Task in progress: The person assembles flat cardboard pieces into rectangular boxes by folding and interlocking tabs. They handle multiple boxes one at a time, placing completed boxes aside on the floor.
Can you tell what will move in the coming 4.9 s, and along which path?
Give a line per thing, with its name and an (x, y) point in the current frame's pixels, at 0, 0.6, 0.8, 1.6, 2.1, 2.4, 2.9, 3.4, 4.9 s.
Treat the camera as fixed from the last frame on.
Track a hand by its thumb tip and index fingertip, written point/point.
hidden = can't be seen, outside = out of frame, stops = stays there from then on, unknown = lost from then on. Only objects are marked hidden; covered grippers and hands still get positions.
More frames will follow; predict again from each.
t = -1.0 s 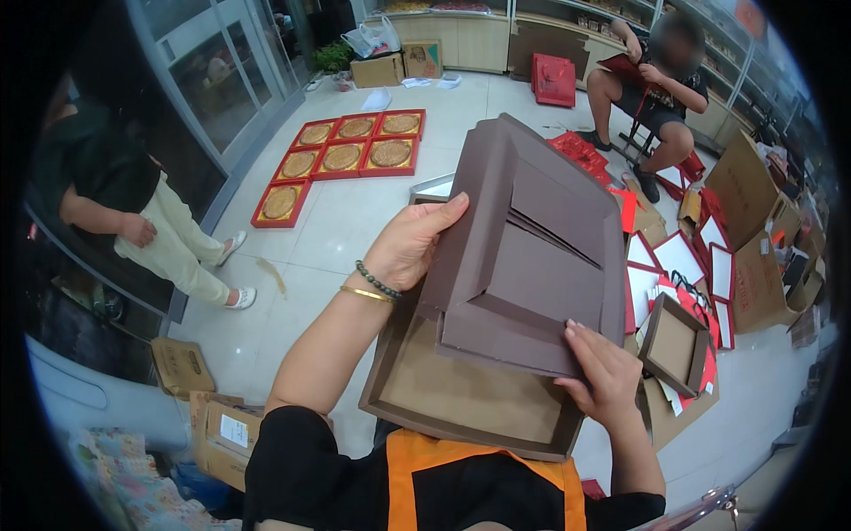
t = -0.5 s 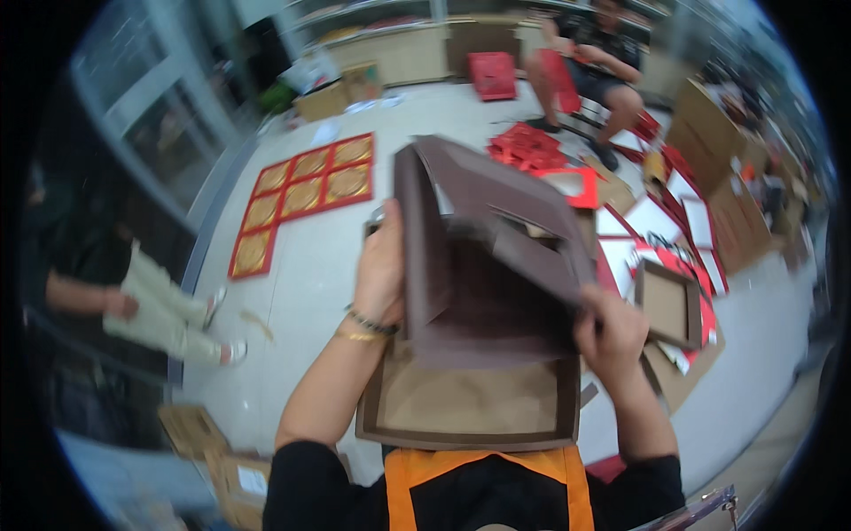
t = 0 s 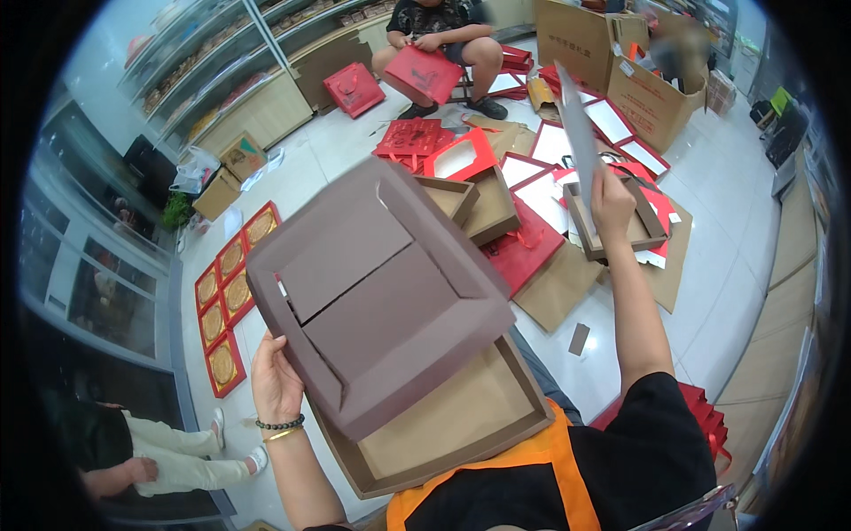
dark brown folding cardboard insert: (372, 295) (350, 285) (347, 312) (405, 371) (407, 366) (411, 367) (412, 369) (415, 359) (324, 389)
dark brown folding cardboard insert: (578, 139) (578, 212) stops
brown cardboard box tray: (432, 405) (432, 405) (432, 405) (432, 380) (434, 378) (429, 377) (437, 381) (433, 360) (326, 399)
brown cardboard box tray: hidden hidden hidden hidden (336, 288) (336, 288) (336, 288) (336, 288) (394, 352)
left hand: (280, 337)/(286, 313) (290, 338)/(286, 311) (284, 358)/(277, 322) (353, 411)/(294, 370) (363, 414)/(305, 371) (332, 391)/(285, 319) (327, 319)/(323, 324) (344, 324)/(333, 324) (329, 416)/(336, 418)
right hand: (595, 173)/(598, 162) (443, 247)/(441, 188) (439, 275)/(417, 224) (501, 332)/(472, 273) (465, 263)/(468, 186) (442, 264)/(443, 248) (465, 254)/(462, 252) (464, 263)/(453, 252) (488, 326)/(502, 324)

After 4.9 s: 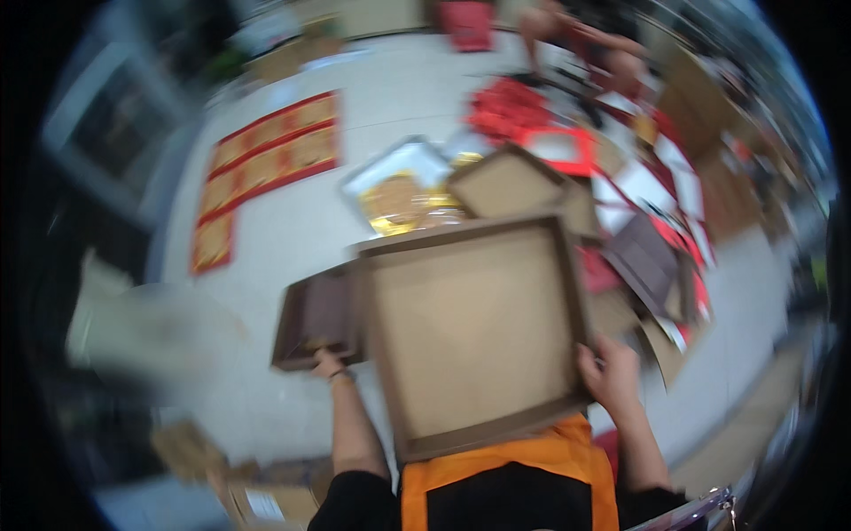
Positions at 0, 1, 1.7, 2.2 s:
dark brown folding cardboard insert: (644, 263) (646, 262) (648, 261) (684, 225)
brown cardboard box tray: (472, 332) (483, 323) (484, 318) (490, 316)
left hand: (321, 346)/(324, 348) (337, 328)/(350, 300) (335, 308)/(350, 290) (334, 281)/(329, 261)
right hand: (582, 350)/(593, 353) (622, 293)/(627, 281) (610, 279)/(617, 260) (708, 221)/(704, 224)

